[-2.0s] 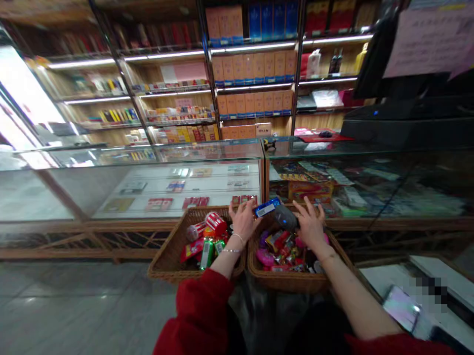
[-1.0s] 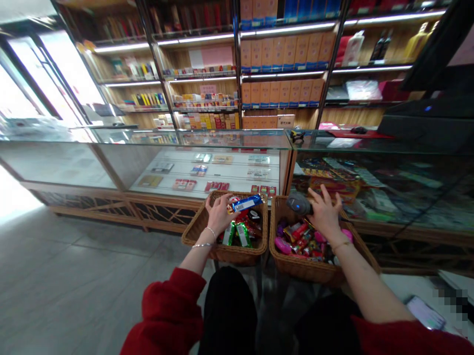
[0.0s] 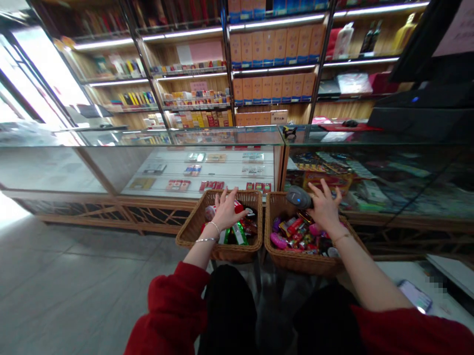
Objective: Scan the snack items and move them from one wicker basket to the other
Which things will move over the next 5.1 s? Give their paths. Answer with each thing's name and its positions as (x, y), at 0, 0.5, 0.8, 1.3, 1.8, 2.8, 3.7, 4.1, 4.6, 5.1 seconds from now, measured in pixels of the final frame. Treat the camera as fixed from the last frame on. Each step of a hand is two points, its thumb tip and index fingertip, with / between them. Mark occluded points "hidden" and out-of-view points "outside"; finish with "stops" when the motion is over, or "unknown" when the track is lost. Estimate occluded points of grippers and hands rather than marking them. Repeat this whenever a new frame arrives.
gray barcode scanner: (298, 198) (313, 200) (314, 203) (310, 207) (312, 208) (316, 205) (315, 205) (315, 206) (311, 205) (299, 203)
pink candy container: (278, 241) (278, 241) (278, 241) (278, 241) (278, 241) (291, 221) (291, 221) (294, 217) (284, 196) (281, 194)
left hand: (246, 212)/(238, 188) (283, 214)/(279, 187) (289, 229)/(291, 204) (280, 237)/(283, 238) (279, 236)/(284, 235) (293, 230)/(289, 214) (291, 232)/(287, 222) (295, 229)/(291, 210) (285, 205)/(282, 188) (281, 201)/(280, 185)
right hand: (310, 205)/(305, 197) (325, 209)/(318, 200) (327, 211)/(321, 202) (324, 214)/(317, 205) (326, 215)/(319, 206) (329, 213)/(323, 206) (328, 214)/(322, 206) (328, 215)/(322, 207) (325, 212)/(318, 204) (312, 209)/(305, 203)

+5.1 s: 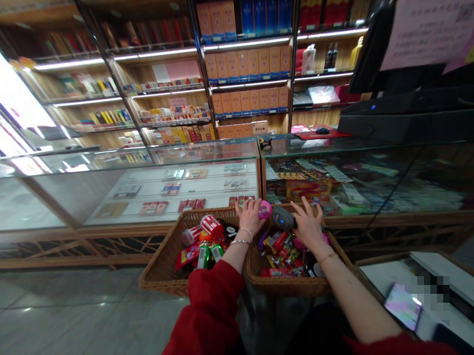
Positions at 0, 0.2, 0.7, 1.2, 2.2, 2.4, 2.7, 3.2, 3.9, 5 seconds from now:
gray barcode scanner: (283, 218) (284, 220) (284, 221) (284, 221) (286, 218) (287, 217) (284, 216) (284, 215) (295, 210) (316, 211)
pink candy container: (264, 210) (265, 210) (266, 211) (266, 211) (250, 211) (240, 213) (230, 219) (221, 230) (228, 262) (228, 262)
left hand: (265, 218)/(262, 201) (265, 218)/(264, 200) (266, 219)/(265, 201) (265, 219)/(264, 201) (254, 220)/(246, 202) (245, 222)/(236, 204) (234, 228)/(226, 210) (227, 239)/(216, 220) (244, 227)/(229, 208) (320, 248)/(311, 218)
right hand: (296, 224)/(289, 218) (297, 226)/(289, 220) (299, 227)/(290, 220) (298, 227)/(290, 220) (299, 226)/(292, 218) (299, 223)/(292, 217) (295, 222)/(289, 216) (295, 222)/(290, 215) (304, 216)/(301, 211) (326, 220)/(322, 213)

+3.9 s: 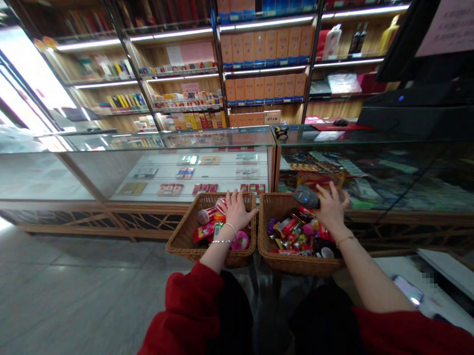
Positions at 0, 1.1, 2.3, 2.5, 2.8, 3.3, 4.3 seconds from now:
gray barcode scanner: (306, 197) (326, 200) (316, 194) (306, 195) (293, 203) (294, 205) (294, 208)
small red candy can: hidden hidden (293, 202) (280, 200) (277, 199) (279, 204) (279, 204)
left hand: (256, 209)/(242, 191) (327, 233)/(320, 206) (298, 218)/(293, 192) (285, 214)/(279, 189) (280, 213)/(272, 188) (283, 219)/(277, 192) (280, 217)/(280, 191)
right hand: (314, 204)/(311, 198) (335, 209)/(332, 202) (325, 203)/(322, 196) (314, 203)/(311, 196) (306, 210)/(299, 202) (307, 212)/(299, 205) (307, 215)/(298, 207)

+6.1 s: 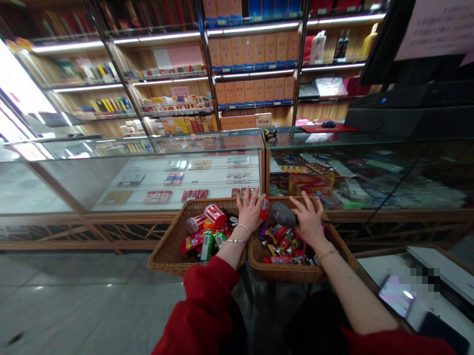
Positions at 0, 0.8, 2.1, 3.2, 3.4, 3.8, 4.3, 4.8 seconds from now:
gray barcode scanner: (284, 214) (284, 211) (278, 203) (313, 207) (314, 208) (312, 206) (315, 204) (322, 200)
small red candy can: (264, 209) (263, 207) hidden (235, 217) stops
left hand: (264, 214)/(264, 195) (261, 216)/(261, 194) (243, 215)/(233, 193) (295, 213)/(288, 189) (301, 215)/(290, 190) (310, 226)/(300, 205) (315, 227)/(312, 215) (326, 244)/(319, 222)
right hand: (299, 221)/(289, 214) (298, 219)/(289, 210) (291, 212)/(284, 202) (328, 216)/(321, 208) (328, 217)/(322, 209) (325, 215)/(320, 208) (328, 212)/(322, 205) (333, 208)/(330, 200)

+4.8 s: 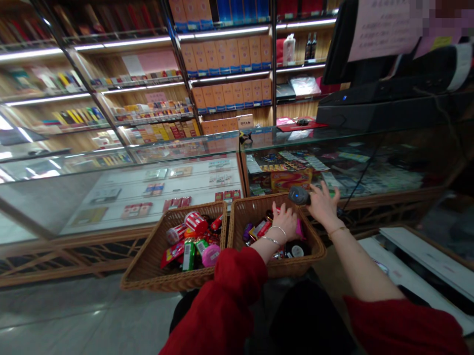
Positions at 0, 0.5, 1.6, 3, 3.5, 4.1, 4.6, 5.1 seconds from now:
gray barcode scanner: (299, 196) (301, 196) (258, 201) (251, 206) stops
pink candy container: (298, 228) (298, 228) (236, 201) (229, 205) stops
left hand: (305, 239)/(298, 218) (302, 237)/(295, 221) (238, 210)/(232, 192) (232, 211)/(226, 196) stops
right hand: (309, 203)/(306, 196) (310, 204)/(308, 196) (272, 207)/(265, 200) (263, 208)/(257, 204) stops

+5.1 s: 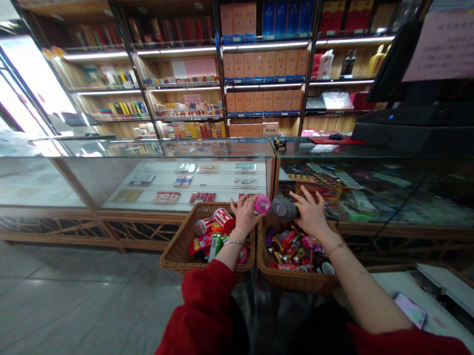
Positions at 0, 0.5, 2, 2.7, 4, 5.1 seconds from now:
gray barcode scanner: (284, 208) (283, 205) (267, 205) (289, 206) (300, 218) (304, 219)
pink candy container: (262, 205) (258, 203) (190, 255) stops
left hand: (261, 212)/(258, 195) (259, 210)/(254, 194) (225, 216)/(214, 200) (261, 213)/(254, 193) (287, 228)/(283, 204) (292, 246)/(282, 228)
right hand: (296, 214)/(289, 208) (294, 211)/(287, 204) (278, 210)/(272, 204) (301, 214)/(295, 205) (315, 220)/(310, 217) (318, 222)/(312, 218)

